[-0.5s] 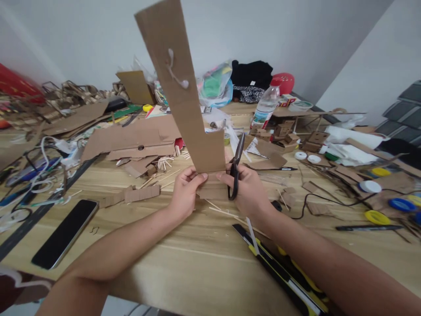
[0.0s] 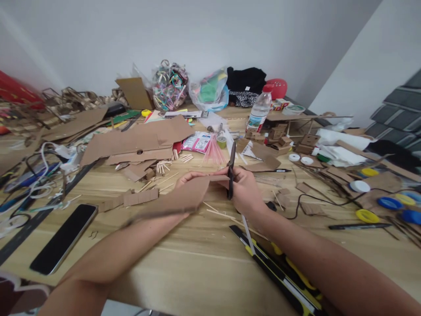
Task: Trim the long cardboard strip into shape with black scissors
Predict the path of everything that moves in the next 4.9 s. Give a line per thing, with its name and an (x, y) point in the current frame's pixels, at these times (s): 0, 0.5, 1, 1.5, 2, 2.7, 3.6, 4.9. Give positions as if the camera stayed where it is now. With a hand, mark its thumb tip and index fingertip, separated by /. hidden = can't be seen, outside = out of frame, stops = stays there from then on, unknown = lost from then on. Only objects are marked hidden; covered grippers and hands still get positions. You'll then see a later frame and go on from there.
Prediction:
long notched cardboard strip: (179, 198) (199, 231) (210, 236) (216, 233) (213, 228) (222, 236) (214, 241) (174, 143)
black scissors: (232, 168) (230, 179) (226, 180) (226, 179) (231, 168) (228, 172) (225, 176) (232, 172)
left hand: (204, 181)/(200, 177) (202, 176)/(199, 178) (210, 182)/(206, 186) (211, 182)/(205, 189) (212, 182)/(201, 186) (218, 184)/(204, 191) (218, 184)/(200, 194) (203, 164)/(203, 173)
right hand: (209, 177)/(213, 180) (221, 184)/(214, 182) (222, 191)/(213, 189) (217, 185)/(216, 189) (208, 180)/(217, 183) (207, 179)/(219, 185) (206, 185)/(220, 186) (209, 173)/(227, 179)

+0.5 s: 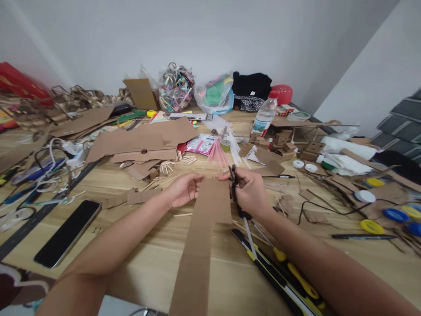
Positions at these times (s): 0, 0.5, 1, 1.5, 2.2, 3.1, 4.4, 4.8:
long notched cardboard strip: (201, 233) (212, 238) (219, 235) (217, 230) (225, 239) (217, 244) (180, 144) (201, 121)
black scissors: (234, 183) (230, 183) (230, 182) (236, 171) (233, 175) (229, 178) (237, 175) (241, 172)
left hand: (205, 178)/(203, 180) (215, 184)/(210, 188) (216, 185)/(208, 191) (216, 184)/(205, 188) (222, 187)/(208, 192) (222, 186)/(204, 196) (207, 166)/(206, 175) (210, 181)/(199, 167)
right hand: (225, 186)/(218, 184) (226, 194)/(217, 191) (221, 188)/(220, 191) (214, 182)/(222, 186) (212, 181)/(224, 188) (211, 187)/(224, 189) (215, 175)/(232, 182) (222, 168)/(236, 179)

